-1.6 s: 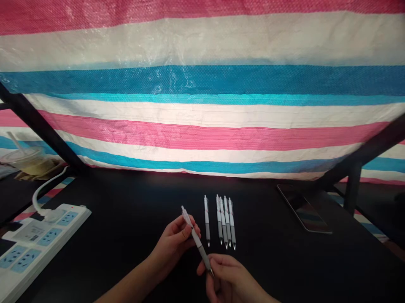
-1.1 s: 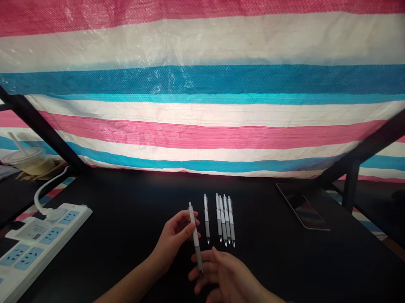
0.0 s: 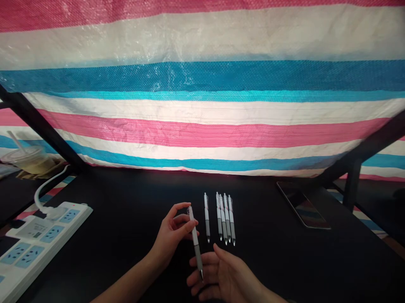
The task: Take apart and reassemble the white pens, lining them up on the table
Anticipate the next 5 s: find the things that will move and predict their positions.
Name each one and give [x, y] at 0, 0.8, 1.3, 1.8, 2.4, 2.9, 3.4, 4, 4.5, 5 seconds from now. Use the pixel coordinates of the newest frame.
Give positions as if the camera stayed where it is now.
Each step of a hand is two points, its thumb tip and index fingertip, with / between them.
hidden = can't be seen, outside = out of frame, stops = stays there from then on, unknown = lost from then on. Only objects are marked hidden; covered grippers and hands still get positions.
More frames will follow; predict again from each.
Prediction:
white pen with grey grip: [196, 241] [193, 238] [202, 216] [203, 215] [204, 219] [203, 220] [206, 217] stops
white pen with grey grip: [219, 217] [219, 217] [219, 217] [219, 217] [219, 216] [218, 223] [225, 217] [199, 239] [198, 246] [199, 245]
left hand: [197, 220]/[191, 205] [192, 215]/[188, 202] [202, 198]/[196, 186] [208, 200]/[204, 188] [205, 222]/[202, 206] [196, 231]/[201, 224] [203, 249]/[215, 226] [190, 214]/[192, 212] [194, 218]/[196, 218] [196, 220]/[197, 220]
right hand: [213, 241]/[191, 265] [213, 242]/[191, 268] [208, 276]/[203, 297] unknown

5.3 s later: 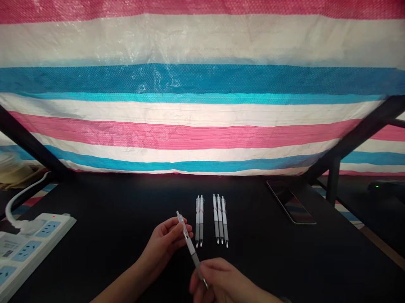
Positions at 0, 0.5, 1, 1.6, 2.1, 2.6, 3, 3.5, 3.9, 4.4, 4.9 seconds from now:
left hand: [186, 223]/[187, 222] [185, 223]/[185, 223] [183, 221]/[183, 220] [182, 221]/[183, 220] [181, 220]/[181, 220] [172, 211]/[173, 212] [169, 210]/[170, 210] [171, 211]/[172, 211] [170, 210]/[171, 212] [184, 225]/[182, 227] [184, 227]/[185, 229]
right hand: [197, 267]/[193, 291] [198, 256]/[189, 275] [199, 254]/[197, 271] [199, 258]/[196, 270] [198, 279]/[203, 271] [202, 279]/[205, 268] [202, 279]/[206, 268] [203, 281]/[206, 268] [203, 279]/[206, 268] [199, 271]/[207, 265] [199, 262]/[201, 268]

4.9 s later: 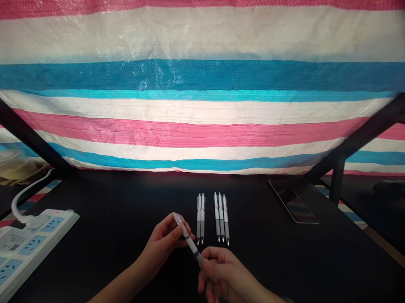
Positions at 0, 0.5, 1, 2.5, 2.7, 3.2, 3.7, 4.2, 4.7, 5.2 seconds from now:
white pen with grey grip: [193, 247] [193, 247] [193, 244] [191, 240] [188, 245] [190, 246] [190, 244] [190, 240] [186, 231] [194, 219]
left hand: [185, 224]/[186, 226] [184, 224]/[185, 226] [184, 222]/[184, 223] [182, 220]/[184, 217] [185, 223]/[182, 208] [186, 220]/[181, 210] [186, 219]/[180, 212] [182, 217]/[176, 210] [184, 208]/[179, 197] [199, 207]/[195, 195]
right hand: [200, 259]/[202, 265] [199, 257]/[201, 267] [202, 248]/[198, 267] [205, 246]/[193, 265] [203, 251]/[188, 266] [206, 244]/[188, 266] [207, 240]/[189, 266] [206, 240]/[189, 264] [204, 264]/[190, 268] [210, 276]/[195, 272]

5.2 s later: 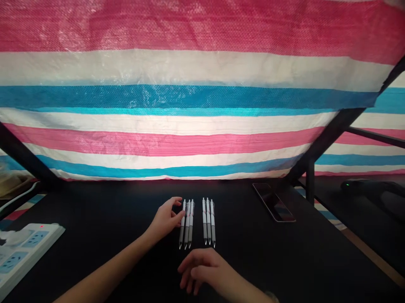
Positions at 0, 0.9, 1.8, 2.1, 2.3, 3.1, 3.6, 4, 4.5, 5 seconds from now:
white pen with grey grip: [204, 221] [201, 227] [186, 254] [178, 260] [177, 259] [175, 256] [174, 255] [175, 251] [176, 247] [176, 245]
left hand: [186, 212]/[183, 201] [170, 235]/[165, 223] [169, 234]/[172, 241] [170, 231]/[170, 238] [169, 229]/[167, 241] [166, 225]/[165, 236] [165, 224]/[164, 234] [165, 224]/[164, 234] [164, 223]/[162, 236] [158, 218]/[158, 228]
right hand: [193, 275]/[180, 273] [197, 246]/[197, 255] [201, 265]/[204, 272] [191, 281]/[192, 301] [188, 277]/[187, 297] [182, 263]/[186, 283] [182, 258]/[184, 272] [182, 276]/[191, 270] [185, 252]/[189, 264] [185, 256]/[196, 259]

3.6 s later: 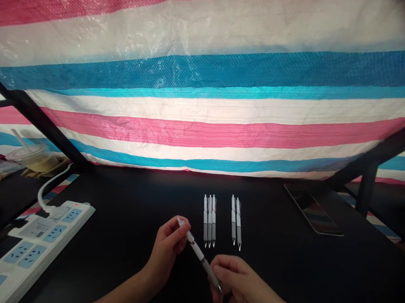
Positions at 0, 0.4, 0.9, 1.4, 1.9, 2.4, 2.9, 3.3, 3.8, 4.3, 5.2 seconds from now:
white pen with grey grip: [200, 255] [201, 251] [201, 246] [201, 245] [199, 236] [198, 235] [206, 245] [205, 245] [202, 247] [202, 244] [198, 247]
left hand: [190, 220]/[188, 230] [190, 221]/[188, 231] [188, 219]/[186, 232] [182, 213]/[182, 223] [175, 207]/[175, 213] [173, 205]/[174, 212] [196, 227]/[194, 235] [195, 227]/[193, 234] [193, 226]/[191, 234] [193, 223]/[191, 232] [199, 223]/[194, 208]
right hand: [210, 262]/[211, 274] [209, 279]/[218, 274] [212, 254]/[215, 266] [213, 259]/[224, 263] [216, 255]/[224, 261] [217, 253]/[225, 260] [216, 252]/[223, 262] [215, 251]/[217, 258] [215, 250]/[215, 265] [213, 257]/[221, 270] [219, 255]/[198, 261]

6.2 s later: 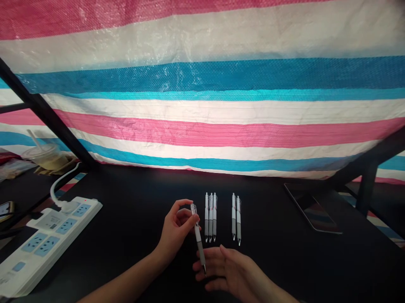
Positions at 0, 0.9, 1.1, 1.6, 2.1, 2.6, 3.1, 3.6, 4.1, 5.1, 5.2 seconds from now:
white pen with grey grip: [199, 237] [198, 233] [201, 222] [206, 219] stops
white pen with grey grip: [234, 216] [234, 216] [234, 216] [234, 216] [232, 217] [230, 225] [241, 245] [204, 242] [204, 247] [210, 249] [210, 246]
left hand: [199, 215]/[193, 204] [200, 211]/[194, 199] [205, 204]/[201, 193] [205, 216]/[202, 205] [202, 237]/[206, 232] [200, 236]/[204, 232] [198, 229]/[198, 220] [191, 221]/[191, 220] [194, 226]/[195, 230] [201, 237]/[196, 241] [198, 241]/[195, 244]
right hand: [221, 243]/[200, 255] [217, 257]/[203, 265] [217, 287]/[201, 282] [223, 269]/[211, 255] [234, 242]/[225, 235] [226, 246]/[226, 251] [254, 235]/[255, 231] [220, 255]/[221, 252] [212, 264]/[208, 278] [225, 262]/[222, 260] [229, 257]/[225, 256]

